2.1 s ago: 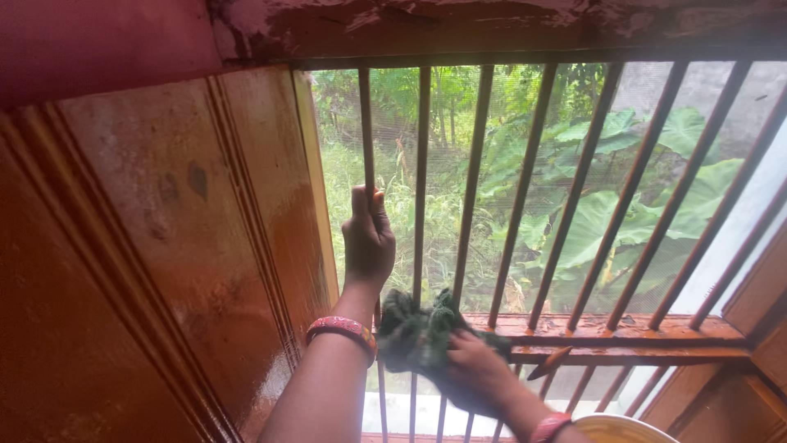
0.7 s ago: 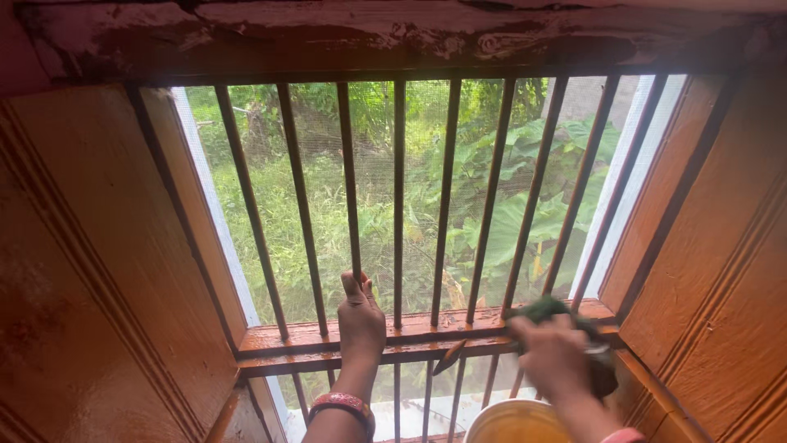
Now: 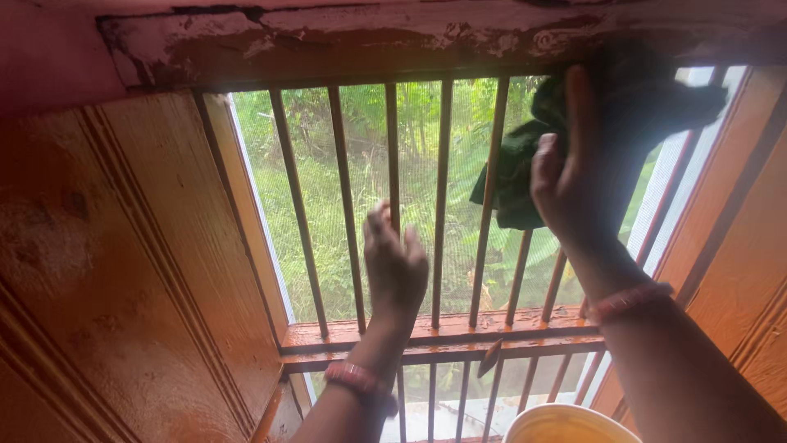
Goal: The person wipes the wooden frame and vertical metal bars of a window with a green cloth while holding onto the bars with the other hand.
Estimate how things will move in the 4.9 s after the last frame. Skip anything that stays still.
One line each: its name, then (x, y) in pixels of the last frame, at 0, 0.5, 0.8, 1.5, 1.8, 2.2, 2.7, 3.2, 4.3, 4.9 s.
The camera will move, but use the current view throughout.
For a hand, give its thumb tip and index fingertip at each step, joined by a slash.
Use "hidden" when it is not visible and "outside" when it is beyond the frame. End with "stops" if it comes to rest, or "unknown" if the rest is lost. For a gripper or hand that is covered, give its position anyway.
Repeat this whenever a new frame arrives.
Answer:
green cloth: (603, 129) (535, 303) (588, 144) (638, 169) (633, 214) (628, 237) (620, 272) (577, 137) (453, 183) (460, 169)
left hand: (404, 231)/(389, 210) (402, 198)/(398, 202) (401, 200)/(398, 202) (403, 201)/(399, 204) (405, 202)/(400, 204) (403, 202)/(399, 206) (402, 201)/(399, 200) (400, 200)/(395, 200) (310, 205)/(306, 213) (311, 210)/(309, 215)
right hand: (551, 154)/(561, 93) (514, 327)/(499, 288) (568, 140)/(590, 93) (618, 189)/(632, 150) (588, 226)/(611, 183) (617, 255)/(619, 213) (591, 257)/(609, 225) (532, 156)/(570, 106) (420, 215)/(411, 172) (420, 193)/(431, 156)

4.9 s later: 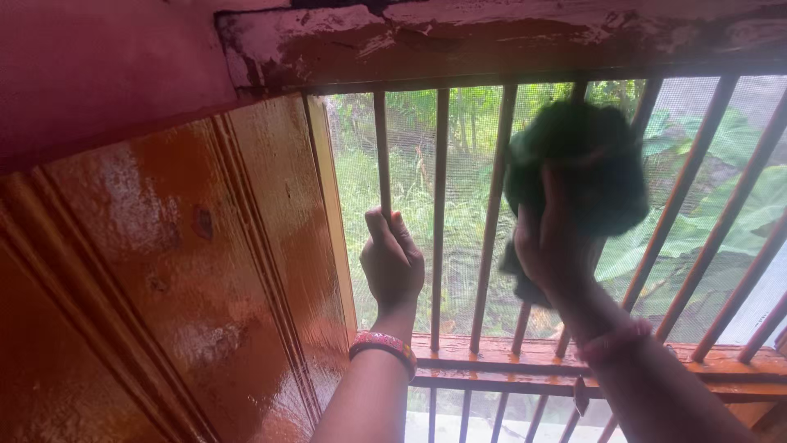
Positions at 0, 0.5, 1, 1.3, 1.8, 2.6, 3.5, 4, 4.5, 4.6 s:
green cloth: (578, 178) (493, 351) (454, 213) (474, 289) (542, 213) (559, 217) (601, 233) (578, 365) (520, 440) (512, 429)
left hand: (395, 213)/(392, 219) (396, 213)/(392, 218) (397, 219)/(389, 218) (396, 219)/(392, 218) (396, 221)/(389, 211) (396, 219)/(389, 209) (394, 223)/(386, 212) (448, 317)/(435, 284) (475, 428)/(530, 427) (466, 426)/(520, 420)
right hand: (522, 203)/(541, 161) (465, 335)/(465, 306) (406, 228)/(416, 192) (453, 308)/(430, 283) (504, 229)/(512, 208) (533, 232)/(540, 216) (543, 248)/(557, 224) (553, 341)/(551, 335) outside/(500, 432) (515, 416)/(500, 406)

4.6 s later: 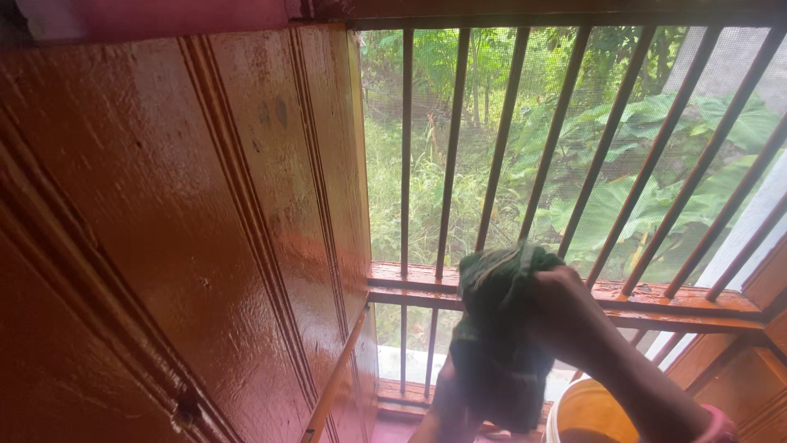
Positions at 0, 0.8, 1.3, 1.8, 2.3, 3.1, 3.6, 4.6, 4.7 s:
green cloth: (504, 330) (420, 204) (424, 205) (435, 117) (424, 267) (425, 262) (431, 183) (424, 264) (424, 258)
left hand: (464, 333)/(511, 332) (408, 210)/(371, 173) (431, 182)/(389, 167) (443, 100)/(395, 64) (426, 241)/(400, 223) (424, 239)/(400, 220) (428, 155)/(395, 132) (423, 242)/(400, 228) (423, 234)/(398, 218)
right hand: (508, 310)/(496, 302) (578, 145)/(620, 123) (593, 155)/(594, 160) (593, 156)/(597, 160) (594, 154)/(607, 157) (593, 156)/(597, 161) stops

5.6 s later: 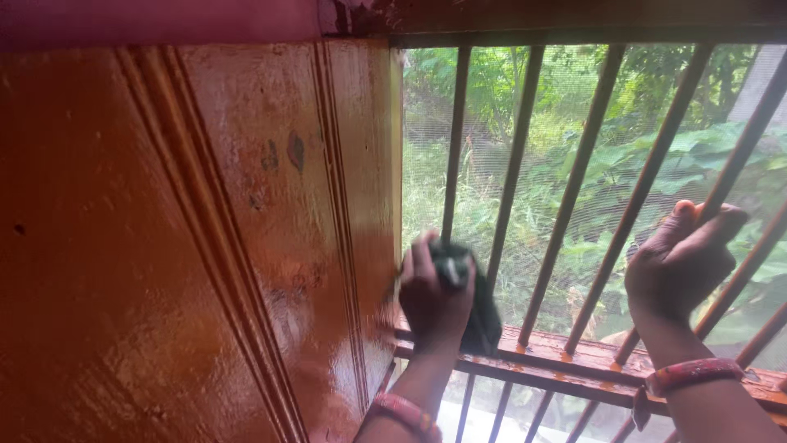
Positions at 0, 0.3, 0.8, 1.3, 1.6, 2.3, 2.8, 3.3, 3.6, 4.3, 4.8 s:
green cloth: (459, 289) (485, 153) (461, 289) (491, 215) (467, 302) (526, 355) (547, 368) (487, 345) (493, 353) (458, 337) (554, 358)
left hand: (467, 251)/(434, 233) (492, 117)/(436, 87) (467, 253)/(433, 235) (522, 222)/(535, 178) (494, 324)/(508, 287) (549, 379)/(567, 374) (581, 392)/(593, 372) (504, 362)/(511, 355) (534, 377)/(544, 371) (482, 353)/(493, 348) (613, 374)/(641, 355)
right hand: (688, 213)/(692, 219) (685, 211)/(696, 215) (684, 213)/(691, 220) (680, 222)/(681, 228) (676, 226)/(682, 227) (672, 211)/(686, 221) (688, 216)/(699, 216) (684, 221)/(691, 223) (688, 217)/(696, 219) (682, 226)/(686, 226) (681, 221)/(685, 227)

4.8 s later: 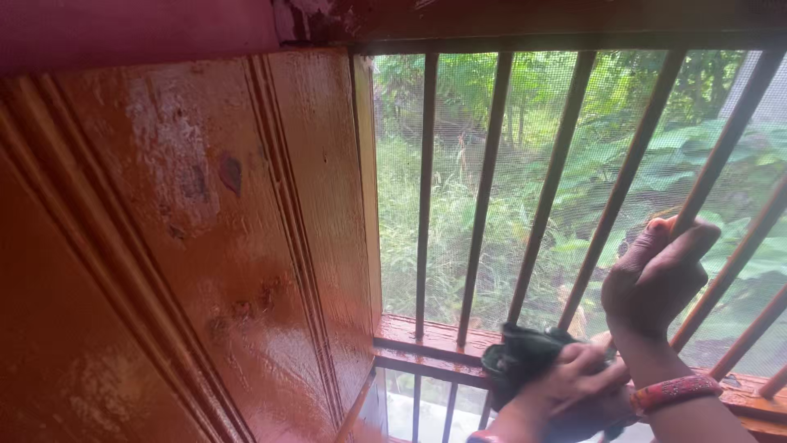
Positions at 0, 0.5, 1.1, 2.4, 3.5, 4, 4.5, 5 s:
green cloth: (539, 369) (441, 351) (536, 365) (487, 350) (442, 283) (466, 175) (482, 164) (465, 304)
left hand: (598, 385)/(625, 365) (452, 356)/(451, 352) (595, 399)/(611, 395) (507, 372)/(512, 372) (466, 288)/(457, 251) (508, 195)/(466, 136) (529, 190)/(489, 136) (495, 333)/(505, 296)
right hand: (662, 229)/(666, 234) (663, 231)/(670, 236) (657, 228)/(665, 235) (658, 226)/(681, 222) (654, 229)/(670, 227) (659, 230)/(673, 232) (657, 231)/(671, 232) (658, 230)/(667, 229)

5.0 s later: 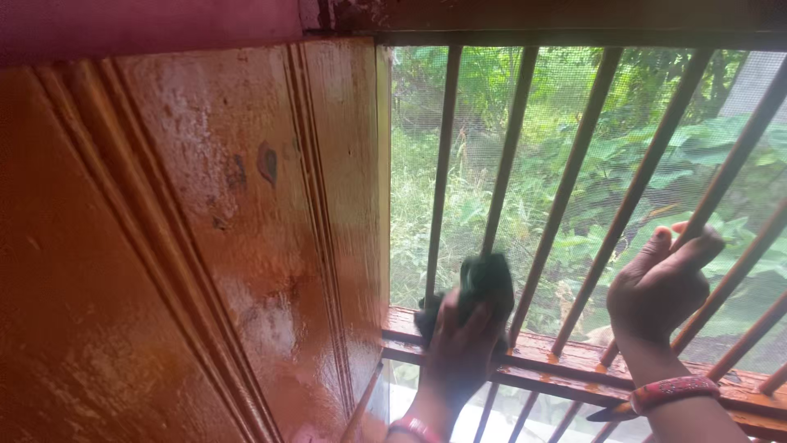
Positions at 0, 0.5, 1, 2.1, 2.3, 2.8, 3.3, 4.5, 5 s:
green cloth: (473, 299) (581, 127) (546, 276) (425, 129) (420, 155) (413, 220) (413, 300) (524, 186) (471, 323)
left hand: (502, 329)/(513, 292) (640, 177)/(649, 128) (576, 311)/(597, 286) (467, 133)/(436, 105) (455, 182)/(435, 164) (448, 207)/(433, 179) (439, 292)/(434, 267) (568, 193)/(584, 156) (506, 323)/(486, 274)
right hand: (668, 231)/(678, 231) (666, 239)/(676, 234) (661, 242)/(671, 236) stops

